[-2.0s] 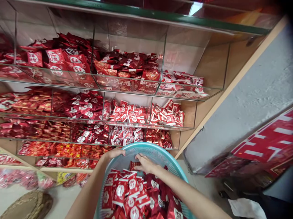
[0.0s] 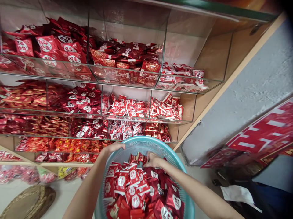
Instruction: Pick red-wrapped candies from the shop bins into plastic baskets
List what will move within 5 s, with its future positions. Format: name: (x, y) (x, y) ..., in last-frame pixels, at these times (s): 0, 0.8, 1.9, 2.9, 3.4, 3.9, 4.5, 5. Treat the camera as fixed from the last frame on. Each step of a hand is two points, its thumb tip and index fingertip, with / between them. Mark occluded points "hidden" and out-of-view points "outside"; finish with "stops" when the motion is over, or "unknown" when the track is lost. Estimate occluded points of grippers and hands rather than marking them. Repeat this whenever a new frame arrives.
right hand: (146, 167)/(148, 160) (150, 159)/(147, 153) (156, 172)/(150, 159) (160, 161)/(158, 156) (167, 204)/(168, 196) (162, 133)/(162, 135) (158, 131)/(159, 131) (168, 130)/(167, 130)

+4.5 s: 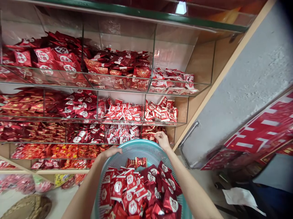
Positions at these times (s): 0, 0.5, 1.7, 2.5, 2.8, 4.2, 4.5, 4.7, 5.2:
red and gold candy packet: (156, 135) (158, 133) (145, 162) (145, 162) hidden hidden hidden hidden hidden
red and gold candy packet: hidden hidden hidden (156, 140) (139, 161) hidden hidden hidden hidden
right hand: (154, 134)/(156, 133) (164, 133)/(163, 132) (152, 137)/(157, 133) (155, 145)/(155, 139) (141, 167)/(136, 158) (152, 134)/(154, 132) (148, 138)/(151, 135) (151, 137)/(153, 136) (157, 136)/(159, 139)

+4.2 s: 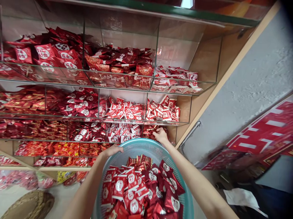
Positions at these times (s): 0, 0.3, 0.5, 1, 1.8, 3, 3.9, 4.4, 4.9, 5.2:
red and gold candy packet: hidden hidden hidden (157, 138) (132, 158) stops
red and gold candy packet: hidden hidden hidden hidden hidden (149, 151) (141, 153) stops
right hand: (153, 133)/(156, 132) (149, 137)/(152, 135) (152, 136)/(154, 135) (158, 136)/(161, 139) (161, 133)/(161, 134) (151, 145)/(151, 148) (163, 132)/(163, 133) (163, 137)/(165, 132) stops

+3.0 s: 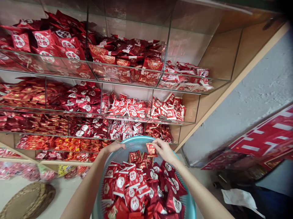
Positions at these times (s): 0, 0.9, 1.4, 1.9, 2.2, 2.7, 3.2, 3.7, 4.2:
red and gold candy packet: (152, 150) (143, 152) stops
red and gold candy packet: hidden hidden hidden (168, 131) (168, 132) (167, 142) (155, 153) hidden hidden
right hand: (154, 144)/(154, 147) (166, 131)/(166, 131) (166, 135)/(167, 131) (167, 134)/(169, 129) (166, 135)/(169, 129) (165, 146)/(167, 136) (155, 156)/(152, 143) (164, 134)/(166, 130) (170, 131)/(168, 131)

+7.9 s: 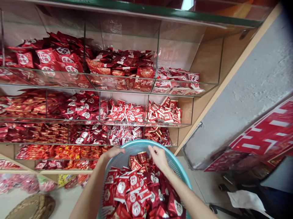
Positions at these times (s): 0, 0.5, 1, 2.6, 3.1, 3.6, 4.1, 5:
red and gold candy packet: hidden hidden hidden (164, 134) (164, 134) (143, 150) (143, 157) (143, 157)
right hand: (150, 146)/(152, 156) (159, 131)/(160, 131) (157, 125)/(157, 126) (165, 138)/(165, 131) (163, 135)/(165, 130) (143, 155)/(141, 145) (149, 131)/(150, 135) (161, 137)/(161, 140)

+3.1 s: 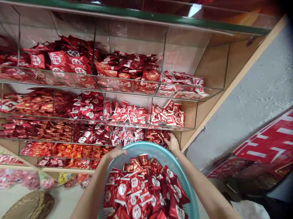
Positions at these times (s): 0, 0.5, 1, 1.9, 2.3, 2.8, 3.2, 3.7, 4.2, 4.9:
red and gold candy packet: (166, 137) (145, 152) (144, 160) (144, 160) hidden hidden hidden hidden hidden hidden
red and gold candy packet: hidden hidden hidden (159, 142) (144, 157) hidden hidden hidden hidden hidden
red and gold candy packet: hidden hidden hidden hidden hidden hidden hidden (155, 133) (152, 158) (145, 158)
right hand: (165, 138)/(167, 133) (144, 157)/(143, 147) (152, 133)/(152, 137) (163, 140)/(164, 143) (148, 154)/(149, 157) (152, 133)/(154, 130) (151, 133)/(154, 130) (153, 134)/(155, 132) (154, 163)/(152, 153) (153, 136)/(154, 132)

